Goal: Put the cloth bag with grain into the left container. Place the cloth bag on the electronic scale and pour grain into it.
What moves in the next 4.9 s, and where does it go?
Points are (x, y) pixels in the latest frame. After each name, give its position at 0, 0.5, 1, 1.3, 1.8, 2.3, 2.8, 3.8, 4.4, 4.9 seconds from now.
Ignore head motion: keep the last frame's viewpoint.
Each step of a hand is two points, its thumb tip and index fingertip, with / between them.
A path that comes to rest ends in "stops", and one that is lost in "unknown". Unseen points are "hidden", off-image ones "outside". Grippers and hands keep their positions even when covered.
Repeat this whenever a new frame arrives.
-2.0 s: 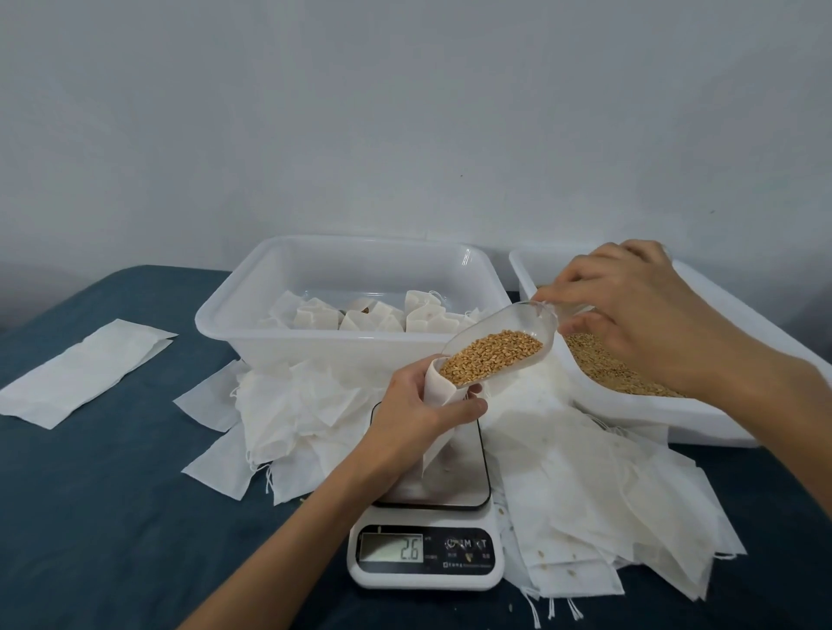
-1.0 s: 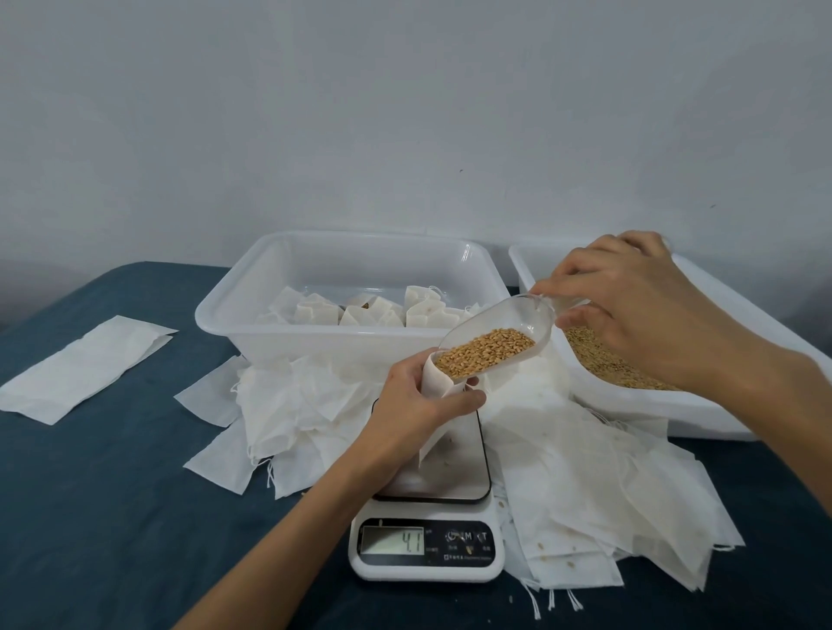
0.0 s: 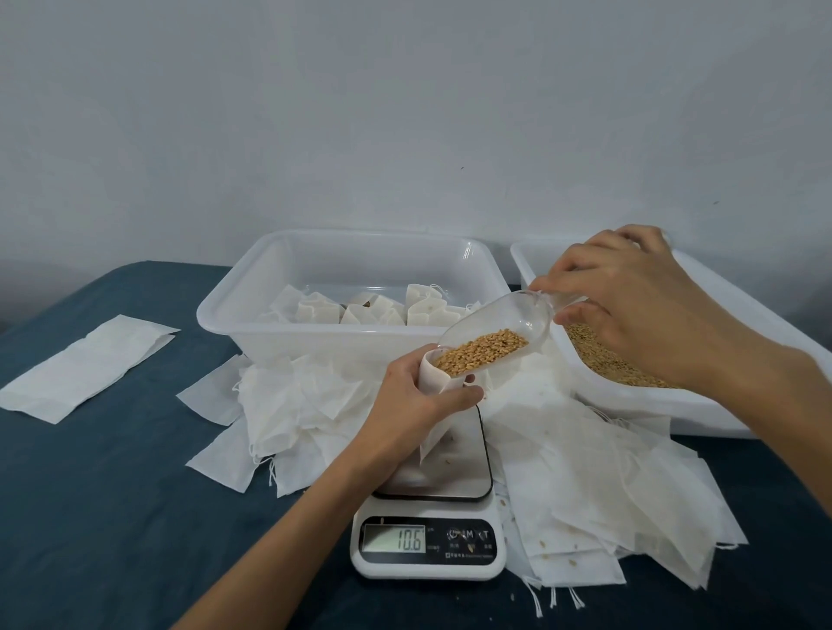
clear plastic scoop: (507, 330) (507, 331) (506, 329) (506, 330) (505, 329) (504, 329) (512, 330) (624, 358) stops
small white cloth bag: (437, 397) (437, 399) (437, 398) (437, 398) (436, 399) (435, 399) (438, 395) (429, 382) (338, 284) (327, 306)
left hand: (480, 389)/(474, 367) (482, 389)/(472, 364) (480, 390)/(472, 365) (480, 388)/(473, 363) (480, 388)/(471, 363) (477, 388)/(471, 362) (477, 389)/(469, 368) (428, 335)/(454, 354) (328, 258)/(335, 269) (334, 279)/(345, 282)
right hand: (563, 315)/(536, 296) (564, 318)/(536, 297) (559, 318)/(534, 296) (561, 317)/(534, 296) (561, 314)/(535, 293) (562, 313)/(535, 291) (558, 331)/(539, 310) (491, 346)/(491, 365) (471, 377)/(472, 396) (476, 373)/(477, 389)

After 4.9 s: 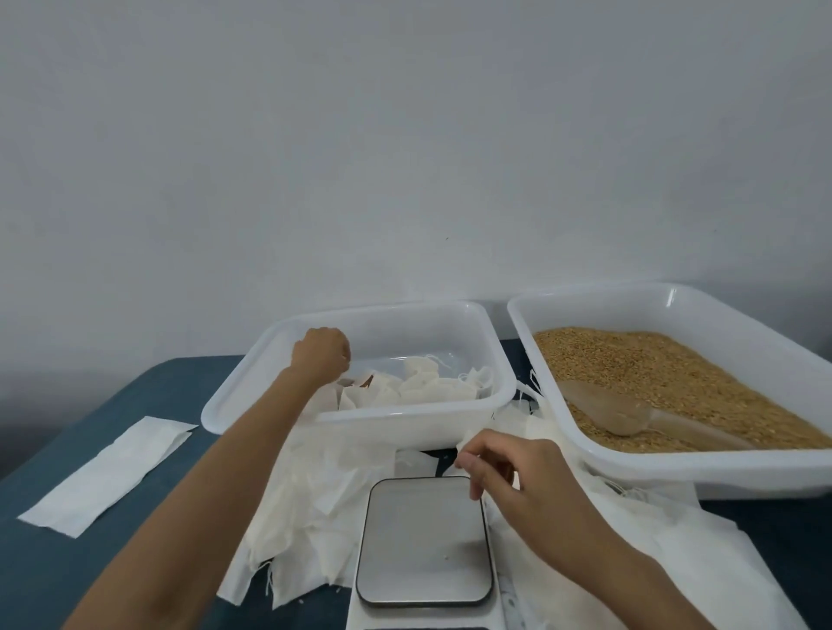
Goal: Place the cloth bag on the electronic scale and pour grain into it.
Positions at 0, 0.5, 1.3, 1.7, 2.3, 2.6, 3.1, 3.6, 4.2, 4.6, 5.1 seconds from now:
small white cloth bag: (328, 390) (350, 394) (328, 375) stops
small white cloth bag: hidden hidden (337, 499) (360, 468) (445, 447) (446, 440) (458, 468) (442, 454) (443, 437) (459, 442) (464, 484)
left hand: (335, 361)/(346, 362) (357, 371)/(368, 377) (351, 536)/(337, 506) (350, 458)/(357, 464) (426, 463)/(435, 441) (420, 456)/(435, 429) (449, 465)/(466, 452) (435, 437)/(397, 404) (420, 445)/(414, 421) (414, 443)/(422, 432) (473, 498)/(477, 439)
right hand: (460, 457)/(462, 476) (461, 457)/(463, 475) (478, 444)/(473, 460) (462, 452)/(459, 445) (489, 427)/(479, 449) (490, 430)/(484, 441) (459, 456)/(480, 441) (478, 448)/(478, 449) (473, 438)/(472, 442) (480, 436)/(471, 455) (477, 425)/(472, 466)

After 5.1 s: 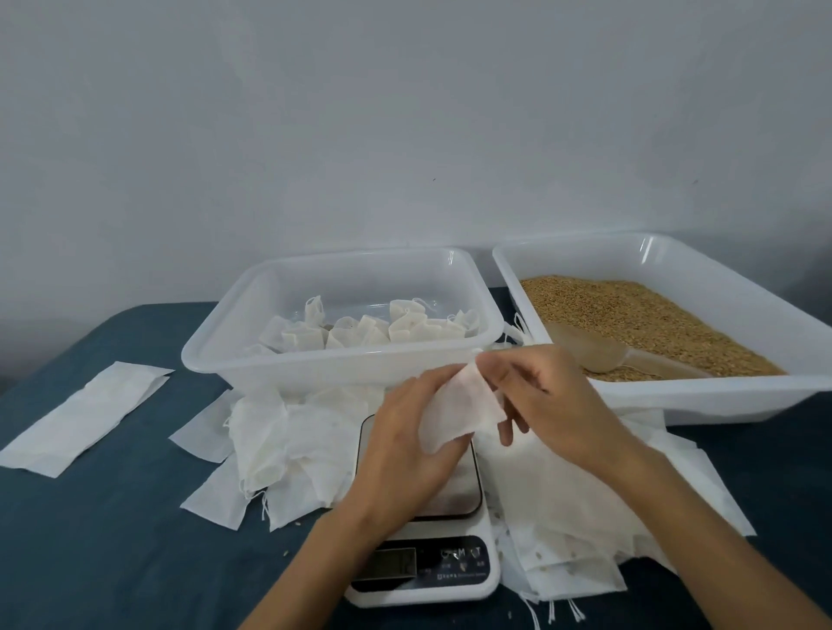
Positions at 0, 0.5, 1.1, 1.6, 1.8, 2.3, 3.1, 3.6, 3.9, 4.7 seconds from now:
clear plastic scoop: (608, 356) (606, 352) (604, 348) (640, 342) (624, 350) (627, 323) (489, 341) (478, 337) stops
small white cloth bag: (460, 408) (444, 417) (413, 398) (411, 395) (409, 395) (411, 395) (419, 407) stops
left hand: (465, 424)/(471, 368) (487, 422)/(475, 403) (456, 396)/(445, 386) (454, 394)/(439, 377) (455, 395)/(438, 378) (455, 394)/(441, 385) (459, 397)/(445, 380) stops
right hand: (477, 349)/(466, 393) (465, 313)/(465, 341) (633, 373)/(636, 358) (695, 321)/(676, 317) (662, 352)/(656, 337) (667, 343)/(660, 326) (548, 320)/(514, 299) (542, 317)/(511, 293) stops

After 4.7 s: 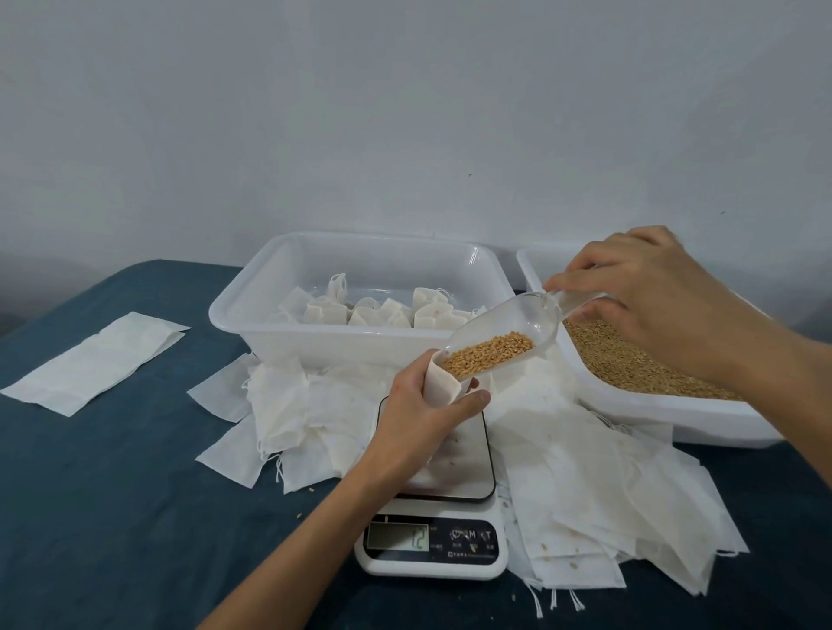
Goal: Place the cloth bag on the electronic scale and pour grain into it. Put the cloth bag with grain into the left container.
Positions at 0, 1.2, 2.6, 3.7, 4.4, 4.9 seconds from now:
clear plastic scoop: (512, 331) (505, 332) (501, 331) (667, 361) stops
small white cloth bag: (442, 392) (437, 394) (435, 396) (411, 282) (395, 301) (395, 301)
left hand: (489, 390)/(474, 367) (482, 390)/(467, 366) (470, 384)/(461, 367) (421, 252)/(429, 264) (408, 269)/(402, 251) (528, 439)/(546, 413)
right hand: (579, 317)/(553, 297) (573, 316)/(545, 293) (567, 315)/(544, 294) (551, 320)/(550, 327) (538, 340)/(517, 348) (584, 314)/(553, 325)

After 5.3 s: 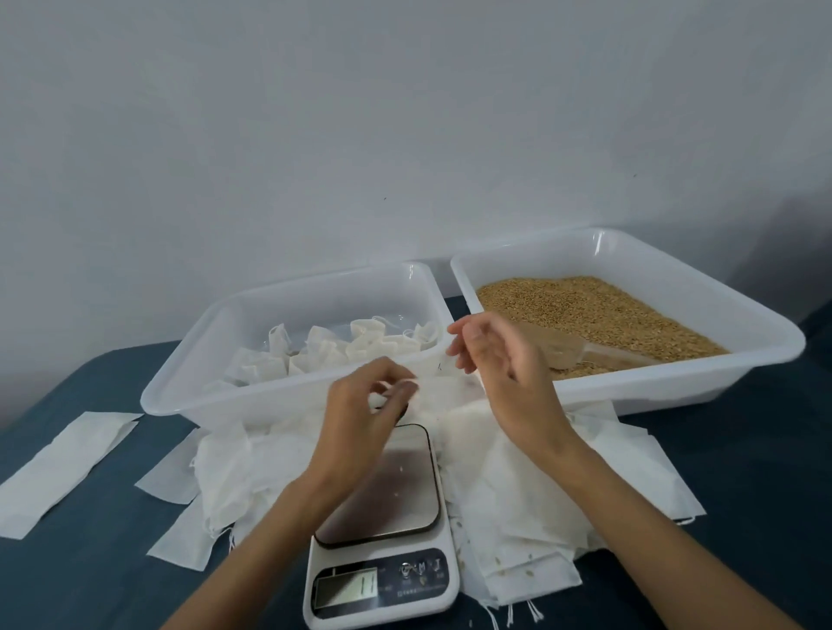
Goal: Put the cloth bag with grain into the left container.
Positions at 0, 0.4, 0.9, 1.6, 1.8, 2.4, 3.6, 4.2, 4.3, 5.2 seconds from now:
clear plastic scoop: (569, 349) (569, 349) (569, 349) (569, 349) (569, 349) (569, 349) (569, 349) hidden hidden (571, 308)
small white cloth bag: (439, 394) (419, 403) (406, 410) (404, 429) (401, 431) (400, 397) (393, 391) (376, 442) (377, 440) (366, 425)
left hand: (404, 383)/(408, 390) (399, 404)/(403, 424) (408, 406)/(398, 422) (390, 397)/(388, 417) (386, 395)/(383, 420) (382, 389)/(352, 360) (379, 393)/(358, 353) (421, 425)/(417, 402) (422, 423)/(419, 407) (401, 417)/(394, 402)
right hand: (467, 325)/(451, 334) (420, 390)/(419, 368) (411, 399)/(436, 409) (419, 388)/(427, 388) (400, 403)/(394, 394) (423, 373)/(428, 374) (424, 361)/(448, 395) (343, 371)/(368, 424) (342, 366)/(368, 429) (611, 311)/(612, 301)

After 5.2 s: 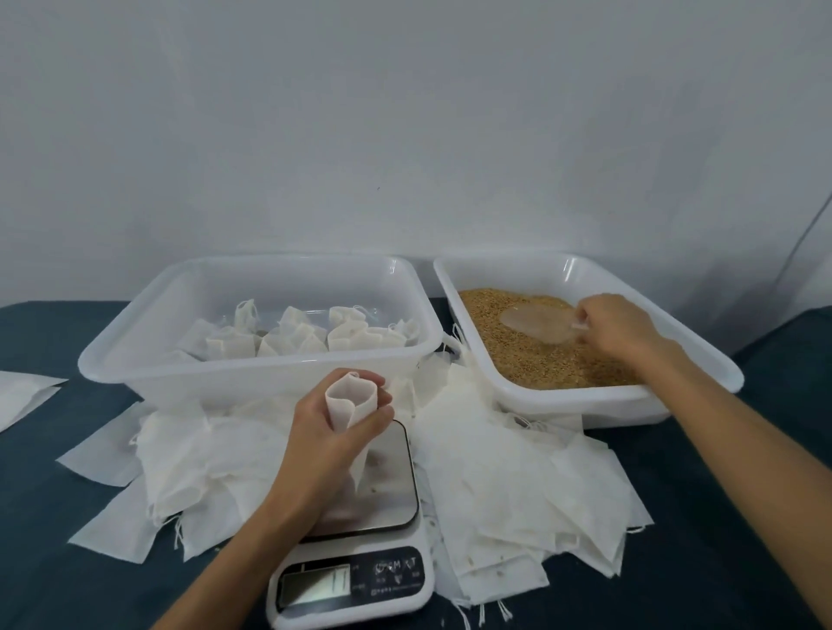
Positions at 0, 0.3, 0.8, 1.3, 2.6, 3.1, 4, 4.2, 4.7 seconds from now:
clear plastic scoop: (549, 323) (550, 347) (548, 343) (466, 336) (416, 345) stops
left hand: (388, 410)/(384, 394) (382, 407)/(378, 393) (383, 408)/(379, 394) (388, 410)/(379, 392) (395, 407)/(387, 380) stops
right hand: (582, 332)/(583, 323) (579, 338)/(567, 333) (576, 361)/(570, 352) (501, 340)/(484, 323) (475, 324)/(445, 302) stops

